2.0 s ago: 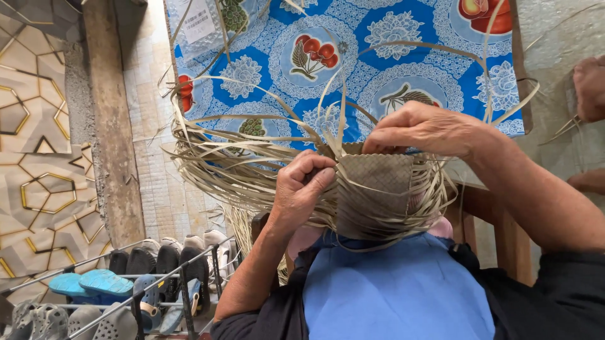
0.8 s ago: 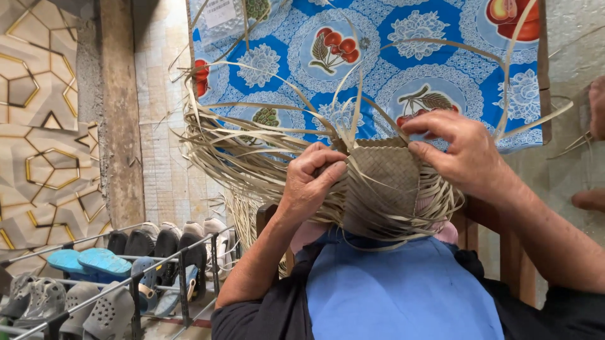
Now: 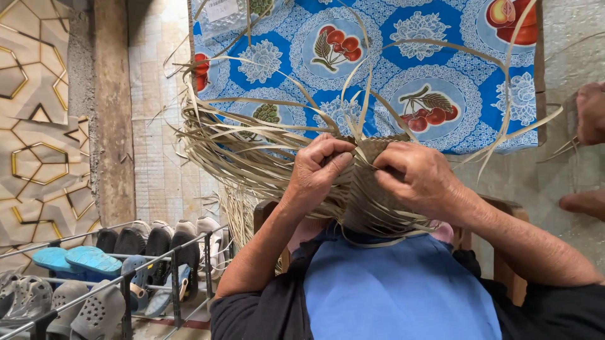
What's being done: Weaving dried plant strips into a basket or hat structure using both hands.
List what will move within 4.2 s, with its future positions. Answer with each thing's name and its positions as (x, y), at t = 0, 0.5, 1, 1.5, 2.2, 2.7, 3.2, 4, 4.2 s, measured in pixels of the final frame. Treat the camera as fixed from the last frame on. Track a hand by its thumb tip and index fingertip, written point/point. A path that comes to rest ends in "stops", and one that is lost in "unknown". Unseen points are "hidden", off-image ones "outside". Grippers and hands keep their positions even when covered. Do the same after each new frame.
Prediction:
left hand: (351, 154)/(355, 149) (345, 166)/(346, 166) (351, 164)/(350, 157) (354, 166)/(355, 164) (354, 162)/(354, 160) (354, 169)/(353, 161) (353, 168)/(355, 167) (350, 166)/(351, 165) (345, 165)/(337, 176)
right hand: (372, 173)/(376, 171) (377, 169)/(377, 171) (381, 169)/(376, 170) (368, 184)/(376, 180) (366, 171)/(379, 182) (364, 173)/(374, 181) (362, 177)/(371, 183) (407, 141)/(399, 138) (557, 17)/outside

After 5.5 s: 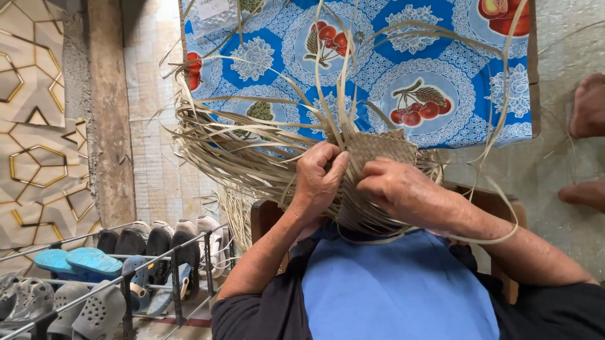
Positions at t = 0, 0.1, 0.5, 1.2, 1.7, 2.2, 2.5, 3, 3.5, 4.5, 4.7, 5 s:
left hand: (345, 152)/(340, 163) (345, 151)/(341, 160) (346, 154)/(338, 154) (348, 151)/(333, 141) (339, 138)/(335, 142) (345, 153)/(340, 139) (306, 169)/(313, 152) (226, 148)/(221, 145) (341, 150)/(336, 150) (332, 138)/(327, 146) (334, 136)/(334, 141) (339, 145)/(340, 143)
right hand: (366, 191)/(367, 195) (364, 203)/(371, 198) (363, 208)/(368, 198) (355, 152)/(353, 151) (350, 153)/(350, 148) (346, 149)/(342, 144) (349, 149)/(343, 149) (359, 127)/(346, 122) (358, 173)/(359, 168) (337, 135)/(329, 133) (338, 127)/(330, 128) (339, 117)/(335, 121)

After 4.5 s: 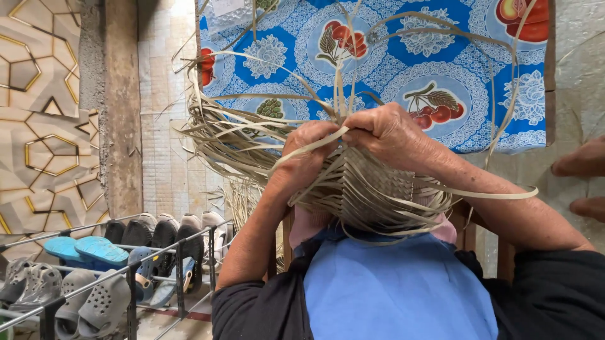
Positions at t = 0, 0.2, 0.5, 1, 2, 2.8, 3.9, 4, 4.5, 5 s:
left hand: (342, 138)/(336, 146) (344, 136)/(344, 141) (349, 146)/(349, 144) (352, 143)/(354, 143) (352, 143)/(350, 149) (356, 142)/(348, 153) (301, 91)/(286, 92) (326, 128)/(322, 141) (356, 156)/(344, 142) (335, 162)/(333, 164)
right hand: (347, 136)/(340, 134) (348, 127)/(341, 128) (351, 118)/(346, 122) (376, 148)/(376, 154) (366, 140)/(358, 132) (602, 58)/(527, 108) (369, 191)/(376, 196) (369, 190)/(376, 196) (371, 193)/(383, 191) (382, 195)/(387, 191)

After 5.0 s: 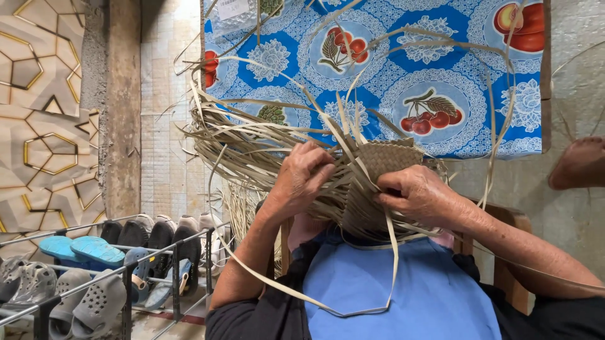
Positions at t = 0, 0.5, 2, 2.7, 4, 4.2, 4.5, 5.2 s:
left hand: (335, 165)/(333, 167) (327, 159)/(331, 152) (366, 181)/(356, 155) (348, 161)/(340, 116) (340, 155)/(340, 155) (338, 159)/(337, 161) (339, 161)/(340, 167) (340, 158)/(333, 168)
right hand: (381, 198)/(386, 195) (365, 135)/(347, 132) (360, 151)/(355, 148) (357, 153)/(353, 148) (364, 195)/(368, 193) (363, 192)/(365, 191) (343, 185)/(350, 190) (367, 150)/(341, 138)

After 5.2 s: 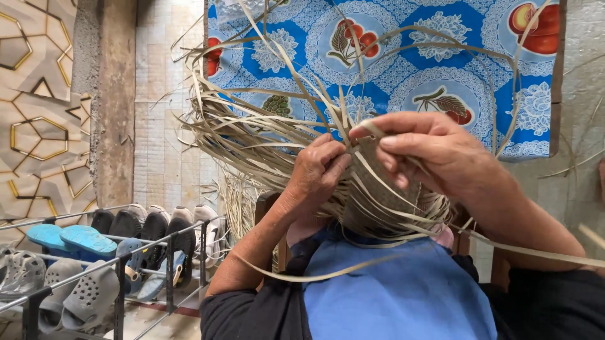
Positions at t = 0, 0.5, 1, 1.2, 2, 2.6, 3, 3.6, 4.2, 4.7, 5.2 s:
left hand: (348, 155)/(340, 165) (355, 150)/(352, 161) (356, 149)/(352, 160) (357, 153)/(354, 161) (356, 148)/(353, 156) (357, 143)/(355, 155) (361, 147)/(355, 156) (364, 146)/(359, 150) (332, 9)/(315, 6) (356, 142)/(355, 144) (354, 141)/(356, 142)
right hand: (380, 148)/(353, 134) (359, 152)/(358, 148) (386, 174)/(398, 179) (375, 172)/(378, 178) (379, 147)/(372, 125) (369, 152)/(374, 151) (424, 134)/(419, 133) (382, 186)/(394, 181) (389, 185)/(396, 183) (374, 161)/(382, 162) (375, 180)/(362, 180)

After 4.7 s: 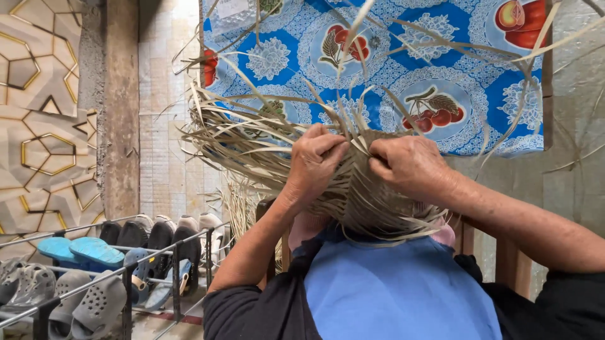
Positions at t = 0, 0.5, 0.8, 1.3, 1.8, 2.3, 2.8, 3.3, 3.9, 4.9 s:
left hand: (347, 142)/(347, 144) (345, 141)/(347, 142) (350, 146)/(347, 142) (346, 164)/(342, 158) (337, 152)/(333, 154) (328, 157)/(325, 158) (344, 169)/(345, 170) (341, 153)/(345, 151) (347, 145)/(350, 153) (348, 150)/(346, 156)
right hand: (367, 160)/(375, 161) (368, 178)/(355, 179) (356, 176)/(345, 178) (367, 165)/(360, 158) (360, 157)/(355, 153) (356, 159)/(357, 154) (361, 165)/(345, 163) (368, 155)/(360, 153) (376, 173)/(382, 170) (423, 213)/(397, 169)

